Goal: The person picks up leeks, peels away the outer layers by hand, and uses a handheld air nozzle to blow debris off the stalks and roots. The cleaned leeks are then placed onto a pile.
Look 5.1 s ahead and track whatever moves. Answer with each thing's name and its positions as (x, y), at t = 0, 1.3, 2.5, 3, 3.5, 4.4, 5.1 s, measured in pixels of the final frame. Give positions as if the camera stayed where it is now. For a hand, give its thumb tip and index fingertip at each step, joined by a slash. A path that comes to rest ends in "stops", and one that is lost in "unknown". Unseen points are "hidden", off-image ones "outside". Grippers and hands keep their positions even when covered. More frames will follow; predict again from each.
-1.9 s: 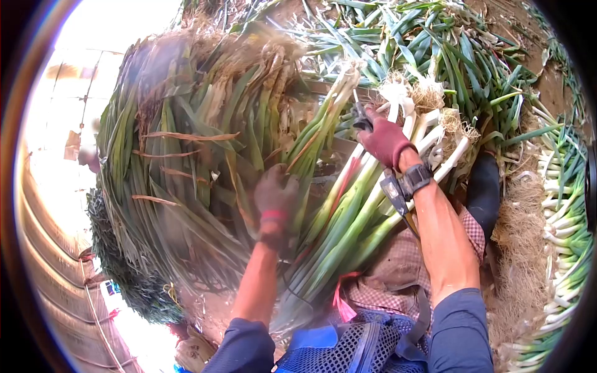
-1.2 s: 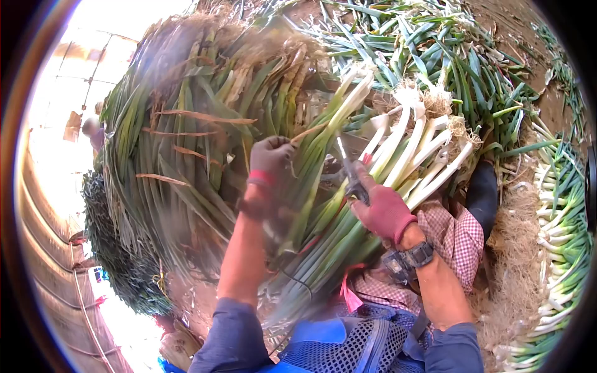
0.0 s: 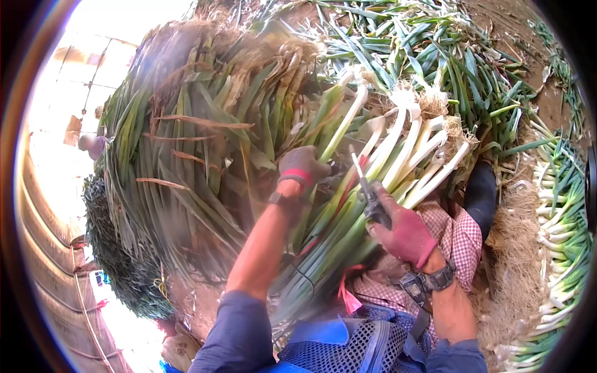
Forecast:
handheld air nozzle: (371, 200) (342, 118) (348, 206) (376, 228) (349, 201) (362, 230) (402, 240)
single leek: hidden (302, 123) (322, 187) (318, 182) (309, 177) (324, 171) (342, 158)
left hand: (327, 167)/(315, 158) (313, 139)/(301, 125) (325, 194)/(314, 184) (322, 192)/(316, 182) (305, 189)/(302, 179) (324, 181)/(318, 170) (346, 172)/(338, 162)
right hand: (371, 225)/(378, 184) (344, 135)/(350, 112) (353, 225)/(359, 188) (375, 247)/(385, 207) (349, 221)/(361, 183) (361, 250)/(373, 207) (402, 261)/(414, 217)

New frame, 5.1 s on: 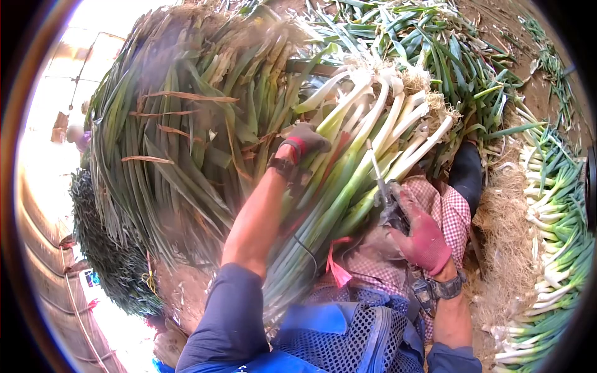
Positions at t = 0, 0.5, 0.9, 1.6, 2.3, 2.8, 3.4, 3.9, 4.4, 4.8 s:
handheld air nozzle: (389, 203) (481, 229) hidden hidden hidden hidden hidden hidden hidden hidden
single leek: (326, 131) (343, 125) (342, 123) hidden hidden hidden hidden hidden hidden hidden
bunch of leeks: (350, 163) (350, 163) (357, 161) (350, 161) (336, 183) (305, 214) (295, 236) (331, 229) (319, 260) (350, 297)
clump of leek peelings: hidden hidden hidden hidden hidden hidden hidden hidden (452, 78) (481, 116)
left hand: (329, 143)/(321, 136) (360, 144)/(350, 128) (355, 138)/(349, 116) (346, 146)/(339, 138) (317, 179)/(324, 160) (315, 247)/(322, 186) (296, 273)/(302, 219) (323, 291)/(324, 252) (305, 305)/(313, 263) (331, 312)/(348, 287)
right hand: (390, 226)/(400, 179) (469, 237)/(488, 216) (411, 176)/(417, 160) (374, 136)/(377, 139) (357, 184)/(346, 172) (280, 220)/(299, 190) (381, 200)/(305, 164) (407, 117)/(416, 78) (476, 48)/(462, 45) (483, 117)/(472, 123)

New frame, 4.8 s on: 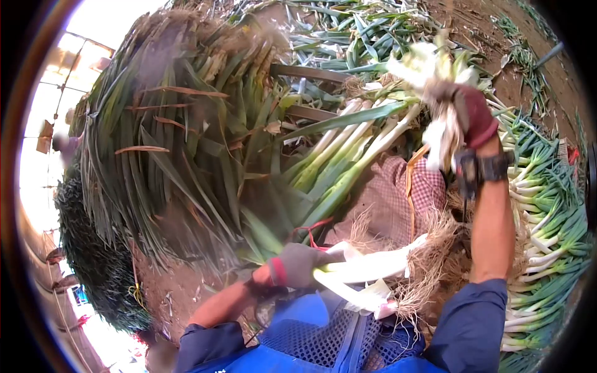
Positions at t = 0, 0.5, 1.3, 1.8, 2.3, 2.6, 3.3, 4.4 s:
bunch of leeks: (340, 270) (342, 269) (344, 256) (348, 210) (356, 205) (350, 203) (342, 191) (355, 225)
left hand: (324, 283)/(337, 258) (333, 277)/(343, 257) (341, 275)/(341, 249) (342, 232)/(342, 211) (349, 223)/(347, 205) (344, 218)/(343, 200) (332, 198)/(333, 182) (366, 236)/(365, 209)
right hand: (438, 89)/(430, 95) (455, 58)/(457, 43) (459, 116)/(462, 118) (451, 154)/(456, 139) (474, 141)/(479, 142) (401, 219)/(401, 208) (429, 171)/(422, 164) (387, 175)/(382, 164)

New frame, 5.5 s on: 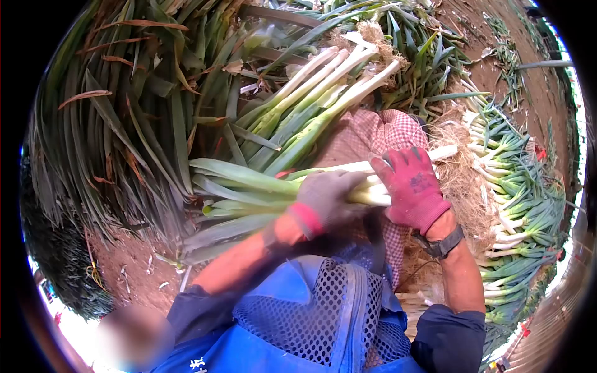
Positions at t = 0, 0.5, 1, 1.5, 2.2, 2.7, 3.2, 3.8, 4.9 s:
bunch of leeks: (336, 186) (329, 183) (307, 169) (313, 156) (481, 125) (524, 268) (502, 235) hidden hidden
bunch of leeks: (308, 107) (308, 107) (308, 107) (308, 107) (308, 107) (308, 107) (308, 107) (327, 89) (349, 98)
left hand: (363, 208)/(362, 178) (373, 247)/(370, 241) (353, 175)/(368, 166) (316, 178)/(339, 173) (448, 134)/(465, 143) (504, 271)/(505, 251) (372, 82)/(364, 75) (319, 115)/(308, 101) (350, 110)/(345, 109)
right hand: (389, 198)/(376, 157) (388, 180)/(376, 154) (376, 166)/(361, 131) (357, 172)/(351, 159) (523, 193)/(533, 166) (517, 273)/(512, 265) (484, 264)/(489, 266) (401, 80)/(398, 87) (367, 89)/(358, 85)

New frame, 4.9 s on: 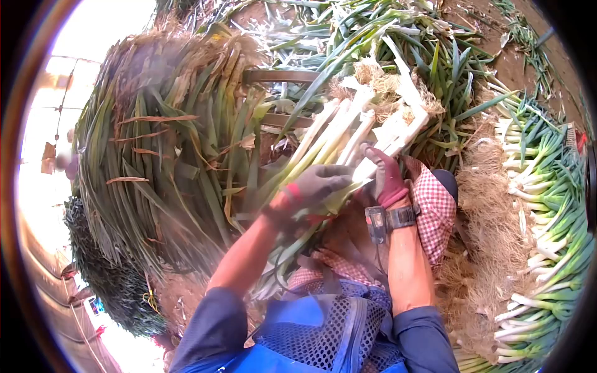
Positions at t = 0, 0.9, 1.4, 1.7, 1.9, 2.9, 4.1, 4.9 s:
bunch of leeks: (340, 168) (340, 183) (334, 178) (341, 196) (343, 195) (314, 177) (296, 175) (231, 203)
clump of leek peelings: hidden hidden hidden hidden hidden hidden (346, 109) (357, 158)
left hand: (346, 177)/(347, 172) (294, 144)/(292, 142) (317, 189)/(326, 175) (305, 166)/(296, 147) (302, 165)/(294, 150) (320, 208)/(290, 140) (307, 214)/(282, 172) (236, 221)/(228, 195)
right hand: (365, 147)/(358, 142) (369, 147)/(357, 139) (356, 152)/(351, 143) (383, 165)/(358, 139) (384, 162)/(365, 133) (331, 163)/(316, 146) (325, 86)/(326, 60) (387, 130)/(383, 105)

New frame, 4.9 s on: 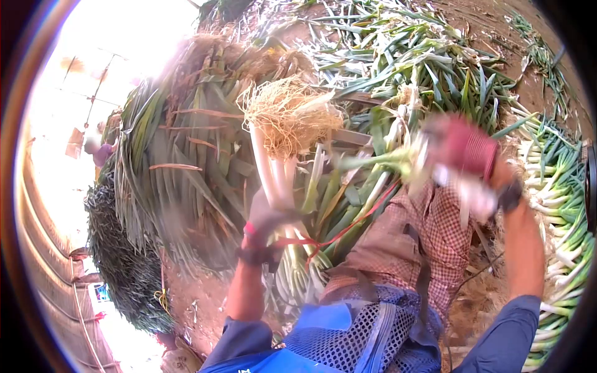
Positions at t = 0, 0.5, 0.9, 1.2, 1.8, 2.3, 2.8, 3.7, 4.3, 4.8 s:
bunch of leeks: (285, 200) (291, 216) (281, 219) (291, 212) (303, 217) (320, 214) (339, 221) (378, 227) (371, 238) (579, 131)
left hand: (297, 211)/(291, 188) (304, 223)/(301, 202) (291, 230)/(289, 199) (302, 221)/(299, 200) (313, 232)/(311, 206) (326, 232)/(327, 199) (344, 241)/(354, 211) (378, 248)/(375, 214) (369, 225)/(375, 221) (351, 207)/(358, 211)
right hand: (436, 137)/(431, 118) (332, 200)/(319, 170) (392, 153)/(391, 149) (419, 75)/(422, 33) (368, 166)/(373, 138) (450, 111)/(467, 67) (353, 186)/(339, 178) (405, 225)/(396, 207) (389, 222)/(383, 213) unknown

